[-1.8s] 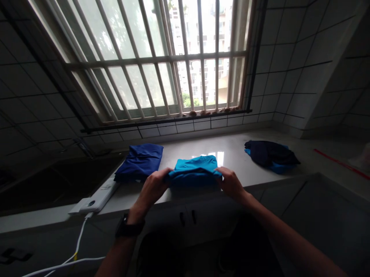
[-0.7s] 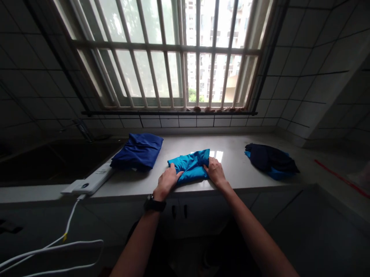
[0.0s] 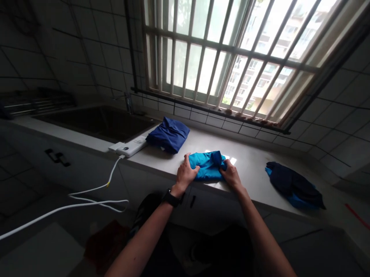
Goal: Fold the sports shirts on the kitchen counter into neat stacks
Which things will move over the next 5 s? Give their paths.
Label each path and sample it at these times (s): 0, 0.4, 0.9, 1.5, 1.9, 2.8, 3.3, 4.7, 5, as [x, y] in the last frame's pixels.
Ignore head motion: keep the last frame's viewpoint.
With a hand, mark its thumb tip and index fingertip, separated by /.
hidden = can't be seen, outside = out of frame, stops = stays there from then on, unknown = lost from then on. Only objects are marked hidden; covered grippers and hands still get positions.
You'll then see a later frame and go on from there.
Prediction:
folded turquoise sports shirt: [207, 165] [185, 121] [166, 128] [165, 131] stops
dark purple sports shirt with patterned shoulders: [294, 184] [294, 184] [294, 184] [294, 184] [294, 184] [294, 184] [291, 179] [214, 159] [212, 161]
left hand: [196, 165]/[191, 155] [173, 130]/[170, 124] [167, 145]/[162, 137] [187, 153]/[185, 153] [207, 171]/[203, 171] [210, 172]/[206, 173] [208, 172]/[206, 173] [208, 169]/[203, 169] [205, 189]/[200, 187]
right hand: [221, 168]/[220, 162] [201, 108]/[200, 104] [167, 135]/[166, 131] [203, 162]/[202, 157] [227, 175]/[226, 172] [282, 161]/[279, 162] [279, 173]/[280, 174] [225, 158]/[223, 157] [223, 159]/[221, 158]

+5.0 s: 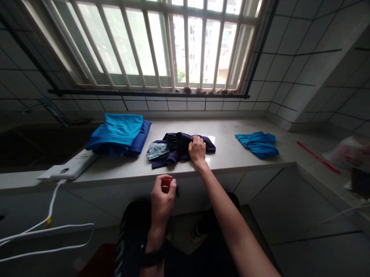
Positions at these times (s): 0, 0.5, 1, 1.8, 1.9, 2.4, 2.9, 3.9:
left hand: [174, 179]/[171, 179] [178, 182]/[174, 181] [166, 146]/[168, 142] stops

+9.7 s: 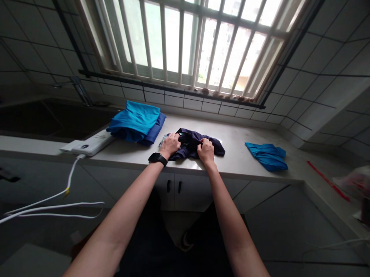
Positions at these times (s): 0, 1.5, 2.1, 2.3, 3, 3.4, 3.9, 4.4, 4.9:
dark purple sports shirt with patterned shoulders: [190, 145] [189, 145] [196, 160] [198, 150] [182, 160] [203, 148] [199, 150] [191, 162] [188, 149]
left hand: [177, 142]/[178, 139] [180, 143]/[179, 139] [180, 128]/[174, 134] [175, 109]/[174, 113] [185, 95]/[172, 90] [193, 156]/[199, 138] [187, 104]/[181, 109] [193, 114]/[181, 115] [172, 85]/[162, 84]
right hand: [201, 145]/[199, 143] [195, 145]/[198, 142] [200, 129]/[198, 134] [216, 106]/[212, 110] [182, 149]/[182, 142] [207, 97]/[201, 105] [231, 103]/[222, 108] [189, 143]/[188, 142] [223, 124]/[219, 122]

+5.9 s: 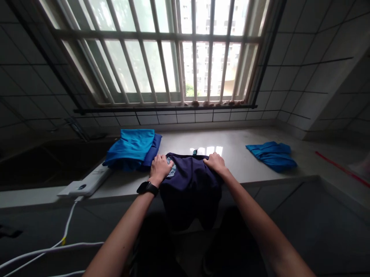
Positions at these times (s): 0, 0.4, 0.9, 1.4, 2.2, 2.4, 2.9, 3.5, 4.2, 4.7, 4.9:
dark purple sports shirt with patterned shoulders: [190, 186] [191, 184] [199, 177] [184, 168] [191, 174] [187, 173] [193, 176] [199, 175] stops
left hand: [170, 162]/[166, 160] [179, 162]/[175, 161] [194, 152]/[193, 140] [163, 131]/[156, 133] [166, 151]/[161, 151] [158, 130]/[157, 130] [185, 159]/[185, 155] stops
right hand: [205, 160]/[208, 161] [210, 144]/[211, 143] [179, 127]/[186, 124] [203, 158]/[203, 159] [202, 157]/[207, 151] [202, 154]/[206, 151] [214, 153]/[215, 149] [228, 146]/[227, 147] unknown

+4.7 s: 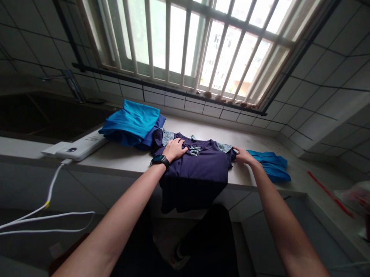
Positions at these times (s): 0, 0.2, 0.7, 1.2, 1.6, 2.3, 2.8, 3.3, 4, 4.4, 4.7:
left hand: [186, 147]/[184, 142] [186, 147]/[184, 142] [186, 147]/[184, 142] [186, 147]/[184, 142] [186, 147]/[184, 142] [186, 146]/[186, 141] [190, 141]/[189, 136] [187, 139]/[186, 138] [163, 142]/[165, 137] [163, 139]/[160, 137] [173, 164]/[162, 164]

